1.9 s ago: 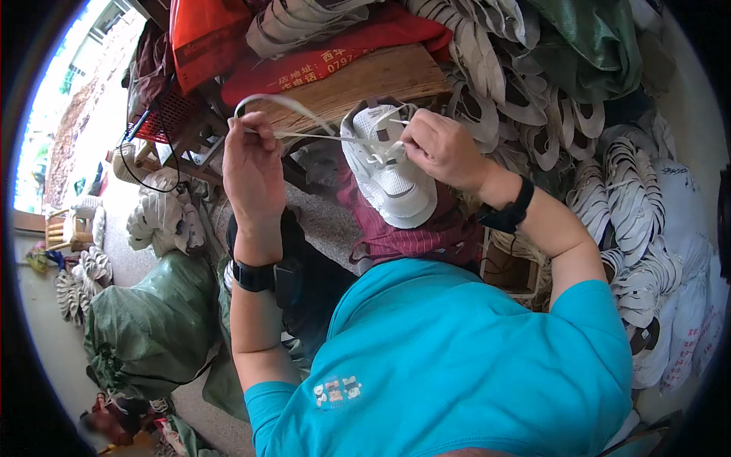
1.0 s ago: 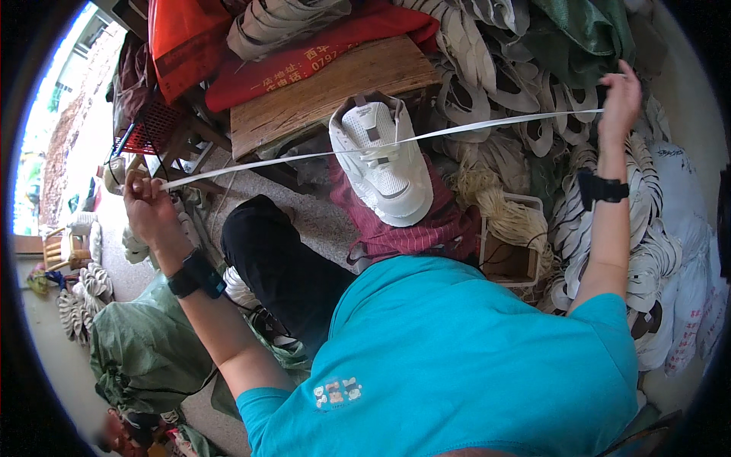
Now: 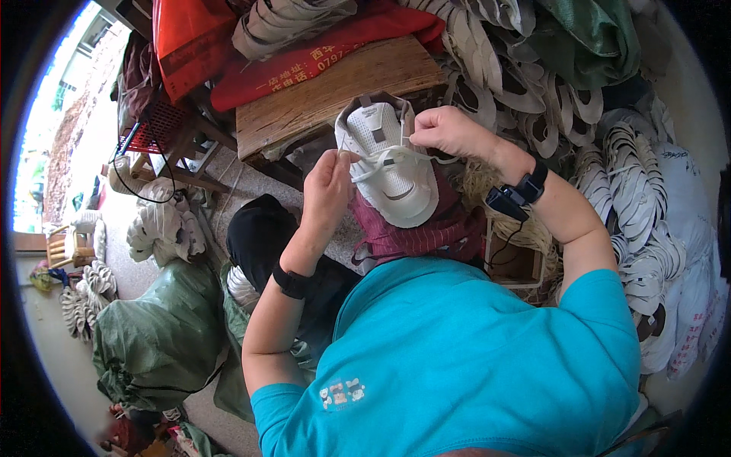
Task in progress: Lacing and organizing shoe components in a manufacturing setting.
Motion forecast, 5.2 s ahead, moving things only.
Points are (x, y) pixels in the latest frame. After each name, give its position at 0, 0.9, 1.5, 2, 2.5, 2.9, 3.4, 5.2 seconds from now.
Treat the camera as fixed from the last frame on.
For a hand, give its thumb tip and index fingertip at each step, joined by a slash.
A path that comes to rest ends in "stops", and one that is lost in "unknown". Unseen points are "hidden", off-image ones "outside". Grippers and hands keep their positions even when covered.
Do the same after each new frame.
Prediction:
left hand: (344, 152)/(359, 162) (355, 157)/(360, 175) (352, 158)/(350, 144) (358, 102)/(366, 119) (354, 140)/(347, 138) (366, 149)/(361, 142) (367, 148)/(362, 139) (322, 150)/(336, 145)
right hand: (416, 139)/(423, 144) (407, 141)/(418, 144) (417, 142)/(416, 128) (376, 118)/(389, 130) (394, 123)/(393, 118) (391, 136)/(391, 128) (398, 142)/(398, 135) (339, 240)/(334, 236)

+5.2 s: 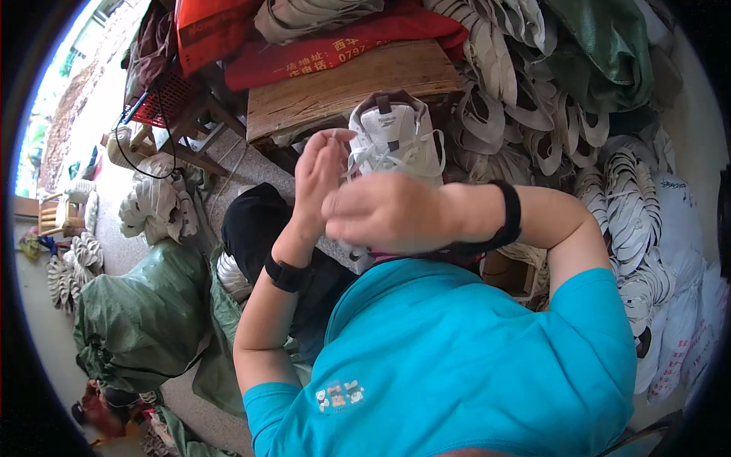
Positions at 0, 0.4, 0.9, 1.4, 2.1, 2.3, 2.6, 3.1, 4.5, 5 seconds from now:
white sneaker upper: (396, 152) (396, 152) (406, 157) (405, 168) (402, 164) stops
flat white shoelace: (394, 158) (398, 158) (404, 159) (405, 159) (410, 149) (405, 146) (403, 146) (394, 143) stops
left hand: (337, 140)/(351, 137) (372, 149)/(369, 147) (386, 148)/(380, 144) (389, 138)/(388, 133) (387, 147)/(377, 140) (374, 146)/(370, 141) (379, 152)/(366, 147) (241, 139)/(234, 140) (373, 146)/(366, 143) (362, 148)/(356, 148)
right hand: (348, 233)/(344, 228) (371, 243)/(367, 239) (388, 245)/(383, 240) (414, 133)/(415, 126) (457, 108)/(456, 102) (493, 98)/(495, 95) (494, 113)/(499, 112) (555, 107)/(560, 112) (418, 137)/(409, 131) (414, 126)/(413, 122)

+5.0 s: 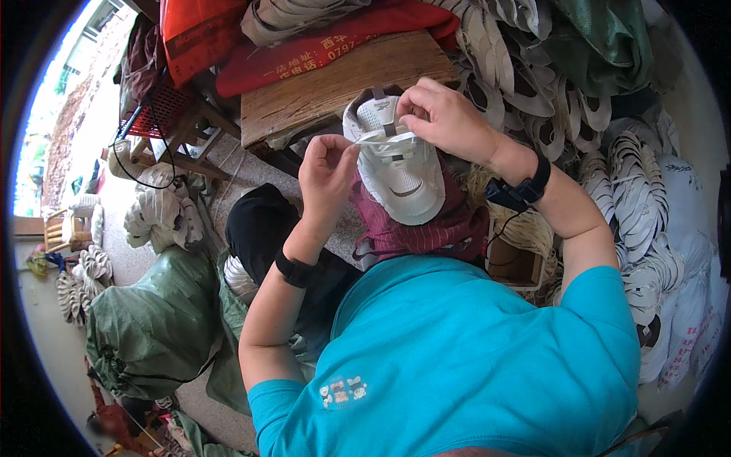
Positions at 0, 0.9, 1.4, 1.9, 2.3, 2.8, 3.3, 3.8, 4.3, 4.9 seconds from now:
left hand: (356, 146)/(349, 146) (359, 138)/(351, 135) (319, 158)/(321, 150) (248, 153)/(256, 152) (201, 169)/(202, 155) (335, 133)/(346, 128) (352, 142)/(356, 150) (356, 140)/(350, 130) (369, 133)/(362, 132) (374, 51)/(401, 65)
right hand: (407, 120)/(406, 116) (428, 115)/(430, 116) (451, 124)/(449, 126) (495, 115)/(487, 115) (523, 115)/(517, 109) (424, 124)/(424, 129) (418, 126)/(423, 122) (428, 119)/(416, 106) (409, 124)/(418, 119) (374, 12)/(362, 38)

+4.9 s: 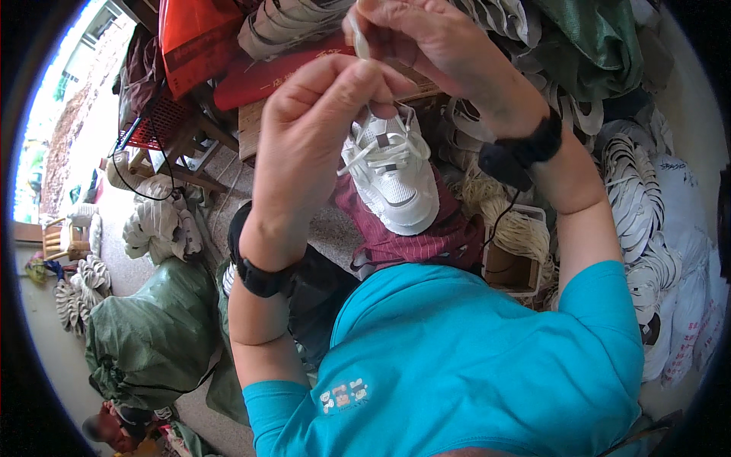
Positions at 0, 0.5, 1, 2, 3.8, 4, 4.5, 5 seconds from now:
left hand: (364, 68)/(390, 80) (285, 83)/(306, 72) (297, 131)/(299, 117) (339, 144)/(332, 145) (391, 134)/(394, 121) (392, 134)/(396, 122) (344, 146)/(342, 141) (226, 274)/(232, 273)
right hand: (363, 28)/(352, 54) (359, 70)/(347, 76) (433, 92)/(422, 90) (416, 118)/(409, 110) (411, 127)/(403, 114) (412, 127)/(402, 113) (411, 123)/(400, 112) (401, 109)/(393, 118)

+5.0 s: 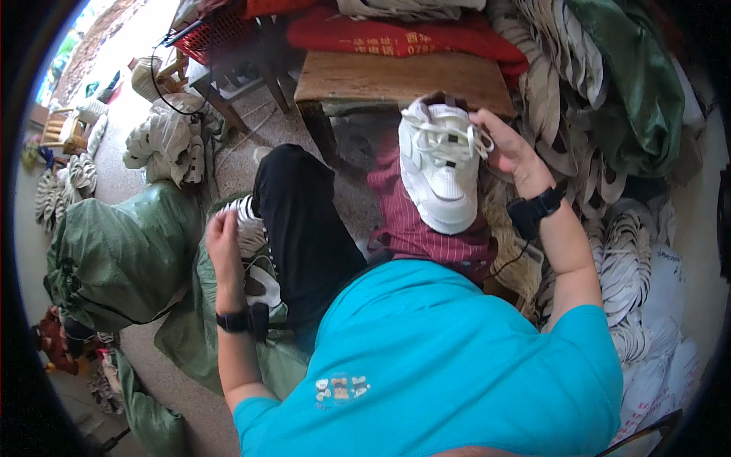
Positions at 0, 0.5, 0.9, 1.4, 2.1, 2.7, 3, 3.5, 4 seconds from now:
white sneaker upper: (441, 165) (447, 176) outside (485, 1) (504, 25) (503, 28) (502, 29) (493, 32) (478, 34)
flat white shoelace: (442, 141) (448, 189) (438, 8) hidden hidden hidden hidden hidden hidden
stack of nested shoe uppers: (409, 6) (409, 6) (409, 6) outside outside outside outside outside (415, 12)
white tying cord: hidden hidden (278, 273) (278, 273) (291, 283) (288, 285) (258, 263) (132, 272) (59, 229)
left hand: (231, 212)/(237, 213) (267, 268)/(267, 268) (270, 277)/(271, 280) (293, 289)/(291, 290) (278, 269)/(278, 268) (277, 275)/(277, 277) (270, 265)/(270, 270) (127, 271)/(139, 264) unknown
right hand: (468, 118)/(455, 123) (504, 137)/(456, 133) (481, 5)/outside (455, 2)/outside (494, 7)/outside (499, 14)/(487, 0) (486, 8)/(473, 3) (474, 1)/outside (433, 14)/(423, 14)

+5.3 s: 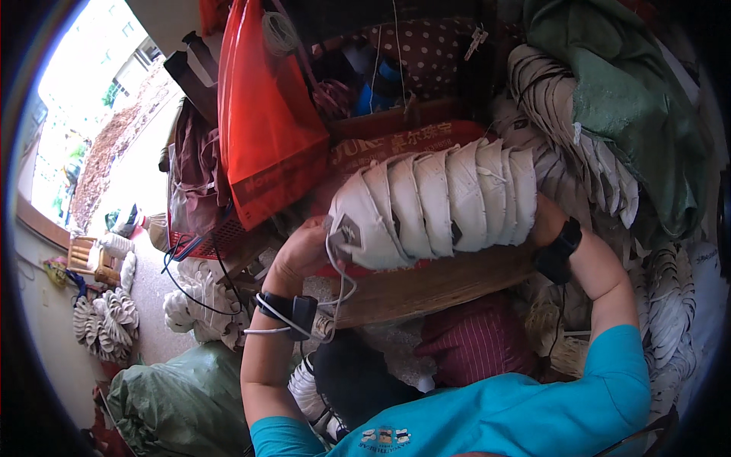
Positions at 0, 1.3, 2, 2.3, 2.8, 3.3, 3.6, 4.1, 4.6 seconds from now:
white sneaker upper: hidden hidden hidden hidden (532, 238) (535, 234) (535, 240) (532, 241) (530, 199)
stack of nested shoe uppers: (432, 206) (448, 253) (451, 251) (441, 247) (434, 263) (435, 250) (432, 253) (434, 251) (427, 218)
white tying cord: (331, 291) (307, 344) (322, 337) (284, 318) (381, 331) (406, 318) (394, 321) (348, 363) (314, 333)
left hand: (339, 225)/(351, 224) (389, 283)/(393, 241) (383, 260)/(391, 244) (340, 259)/(347, 261) (528, 306)/(539, 282) (516, 270)/(506, 261) (506, 265)/(502, 251) (363, 326)/(347, 305) (313, 262)/(320, 245)

